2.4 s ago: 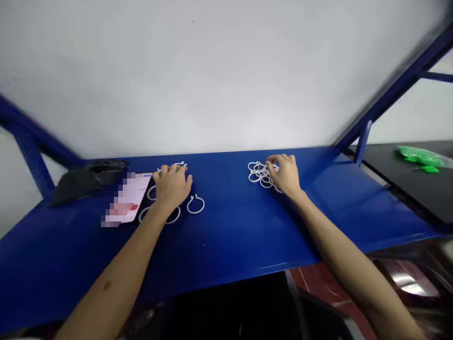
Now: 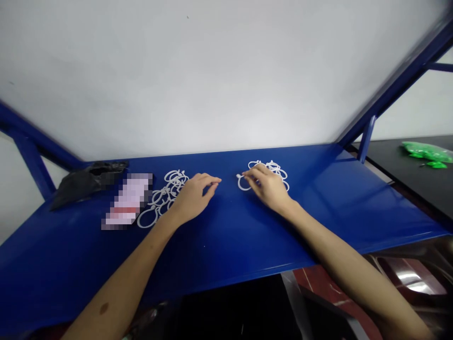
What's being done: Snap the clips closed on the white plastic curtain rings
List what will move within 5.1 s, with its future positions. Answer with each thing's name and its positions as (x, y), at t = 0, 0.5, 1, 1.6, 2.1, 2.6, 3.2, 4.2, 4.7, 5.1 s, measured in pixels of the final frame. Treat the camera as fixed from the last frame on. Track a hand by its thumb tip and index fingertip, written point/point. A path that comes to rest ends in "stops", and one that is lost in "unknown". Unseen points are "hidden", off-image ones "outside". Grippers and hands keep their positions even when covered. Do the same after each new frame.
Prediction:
white plastic curtain ring: (244, 182) (265, 177) (260, 183) hidden hidden hidden hidden hidden hidden hidden
white plastic curtain ring: (197, 204) (198, 203) (205, 199) (227, 199) (230, 197) (230, 196) (263, 169) hidden hidden hidden
left hand: (215, 185)/(223, 183) (200, 198)/(205, 196) (207, 191)/(207, 194) (227, 191)/(227, 190) (228, 189)/(229, 181) (225, 187)/(228, 180) (185, 172)/(184, 168) (222, 180)/(220, 184) (227, 187)/(225, 193) (230, 193)/(229, 193)
right hand: (246, 178)/(241, 179) (267, 171)/(267, 172) (265, 173)/(263, 173) (232, 197)/(232, 193) (235, 193)/(233, 195) (236, 194)/(237, 199) (259, 163)/(258, 162) (230, 193)/(228, 188) (234, 190)/(229, 190) (235, 190)/(230, 191)

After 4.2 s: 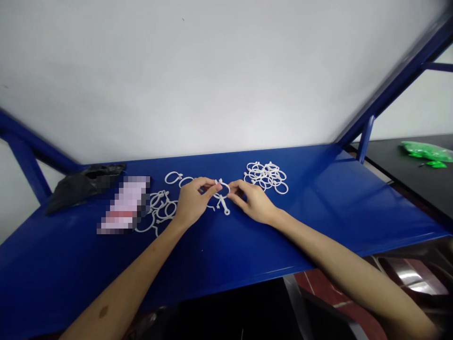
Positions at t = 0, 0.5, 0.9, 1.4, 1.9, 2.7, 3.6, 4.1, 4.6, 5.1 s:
white plastic curtain ring: (222, 189) (225, 194) (226, 192) (235, 194) (288, 170) hidden hidden hidden hidden hidden
white plastic curtain ring: (224, 204) (227, 204) (229, 206) (218, 191) (214, 189) (216, 187) (229, 191) (232, 198) (273, 180) hidden
white plastic curtain ring: (210, 204) (210, 204) (210, 204) (210, 204) (210, 204) (210, 204) (210, 204) (213, 204) (215, 203) (220, 201)
left hand: (220, 182)/(218, 186) (226, 189)/(224, 195) (229, 195)/(227, 195) (217, 186)/(216, 190) (211, 184)/(212, 184) (213, 182)/(214, 181) (226, 188)/(229, 186) (226, 193)/(235, 192) (210, 198)/(228, 196) (217, 194)/(217, 197)
right hand: (228, 196)/(226, 190) (232, 192)/(228, 193) (233, 192)/(228, 193) (237, 189)/(231, 189) (291, 168)/(288, 166) (258, 174)/(252, 166) (235, 191)/(235, 187) (237, 197)/(233, 202) (273, 181)/(270, 184) (268, 174)/(266, 176)

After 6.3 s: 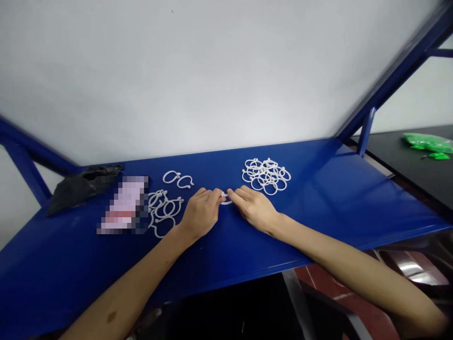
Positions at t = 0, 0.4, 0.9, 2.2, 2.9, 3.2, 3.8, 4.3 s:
white plastic curtain ring: (226, 198) (226, 199) (224, 193) (272, 160) hidden hidden hidden hidden
white plastic curtain ring: (185, 181) (185, 181) (185, 181) (187, 180) (228, 190) (226, 195) (239, 187) (282, 165)
left hand: (223, 195)/(222, 202) (223, 196)/(221, 206) (222, 190)/(225, 190) (196, 183)/(192, 184) (223, 184)/(226, 184) (224, 188)/(226, 184) (220, 188)/(216, 167) (189, 178)/(183, 176)
right hand: (237, 199)/(226, 194) (234, 202)/(226, 196) (229, 197)/(225, 193) (265, 157)/(264, 158) (232, 192)/(230, 184) (231, 193)/(230, 196) (241, 182)/(239, 183) (277, 162)/(278, 164)

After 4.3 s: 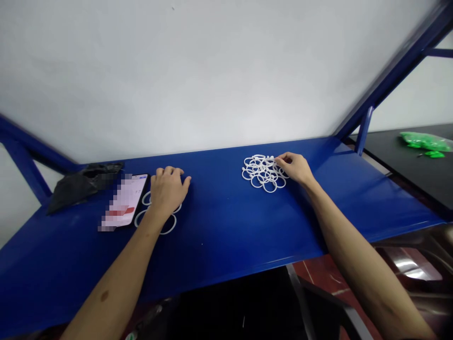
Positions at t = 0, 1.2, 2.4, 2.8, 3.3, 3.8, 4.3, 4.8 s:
white plastic curtain ring: hidden (229, 192) (280, 162) (278, 159) (276, 158) (276, 158) (276, 158) hidden
white plastic curtain ring: hidden hidden hidden hidden hidden (219, 190) (229, 197) (266, 164)
left hand: (189, 177)/(183, 174) (226, 186)/(226, 188) (180, 189)/(189, 183) (175, 193)/(189, 186) (180, 196)/(186, 190) (216, 182)/(212, 179) (226, 192)/(222, 194) (177, 182)/(177, 172)
right hand: (276, 160)/(276, 162) (234, 190)/(233, 193) (281, 161)/(281, 161) (285, 159)/(282, 159) (280, 156)/(277, 154) (228, 198)/(228, 186) (235, 198)/(229, 200) (262, 162)/(262, 161)

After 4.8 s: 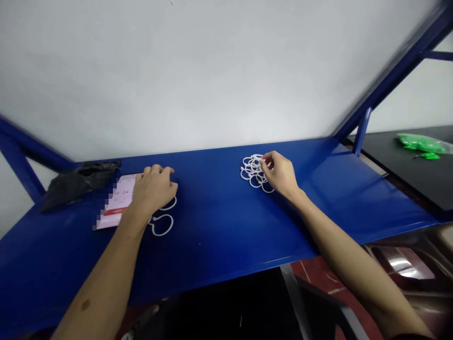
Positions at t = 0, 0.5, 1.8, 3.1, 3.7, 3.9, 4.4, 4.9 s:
white plastic curtain ring: (265, 164) (244, 165) (241, 166) hidden hidden hidden hidden hidden
white plastic curtain ring: hidden hidden (212, 198) (259, 161) (273, 156) (274, 157) hidden hidden
white plastic curtain ring: hidden hidden hidden (181, 194) (181, 193) (181, 192) (184, 174) (217, 192)
white plastic curtain ring: hidden hidden hidden (186, 197) (186, 197) (186, 197) (183, 184) (214, 206)
left hand: (175, 181)/(176, 171) (171, 180)/(176, 176) (218, 183)/(215, 182) (184, 187)/(192, 179) (177, 187)/(183, 182) (180, 185)/(185, 184) (178, 169)/(185, 165) (212, 188)/(216, 182)
right hand: (261, 161)/(261, 161) (248, 157)/(250, 161) (215, 208)/(220, 198) (259, 157)/(252, 157) (269, 151)/(266, 153) (269, 149)/(265, 150) (248, 163)/(243, 159) (218, 202)/(217, 194)

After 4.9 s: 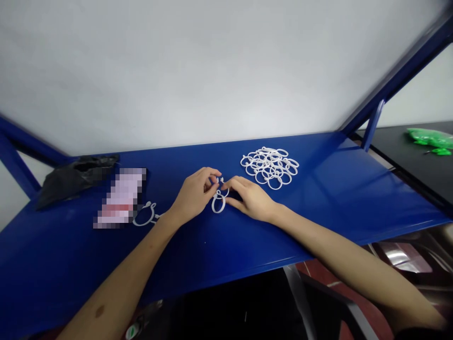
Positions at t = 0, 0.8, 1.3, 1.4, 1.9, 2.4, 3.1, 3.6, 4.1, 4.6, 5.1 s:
white plastic curtain ring: (222, 189) (229, 192) (233, 176) (235, 176) (244, 172) (286, 149) (284, 156) hidden hidden hidden hidden
white plastic curtain ring: (218, 203) (237, 200) (223, 181) (221, 178) (233, 182) (225, 185) (225, 186) (231, 179) (229, 192) (232, 186) (287, 151)
left hand: (216, 184)/(220, 178) (223, 186)/(227, 192) (227, 184)/(227, 183) (223, 180)/(224, 184) (231, 188)/(233, 188) (228, 196)/(227, 191) (226, 191)/(225, 194) (227, 187)/(227, 188) (227, 183)/(228, 184) (228, 183)/(231, 175) (190, 178)/(200, 171)
right hand: (223, 200)/(222, 191) (235, 192)/(233, 196) (236, 179)/(237, 180) (238, 176)/(239, 176) (248, 167)/(248, 170) (291, 146)/(286, 144) (283, 156)/(279, 153) (239, 179)/(238, 172) (235, 190)/(232, 194) (236, 185)/(232, 187) (290, 148)/(285, 148)

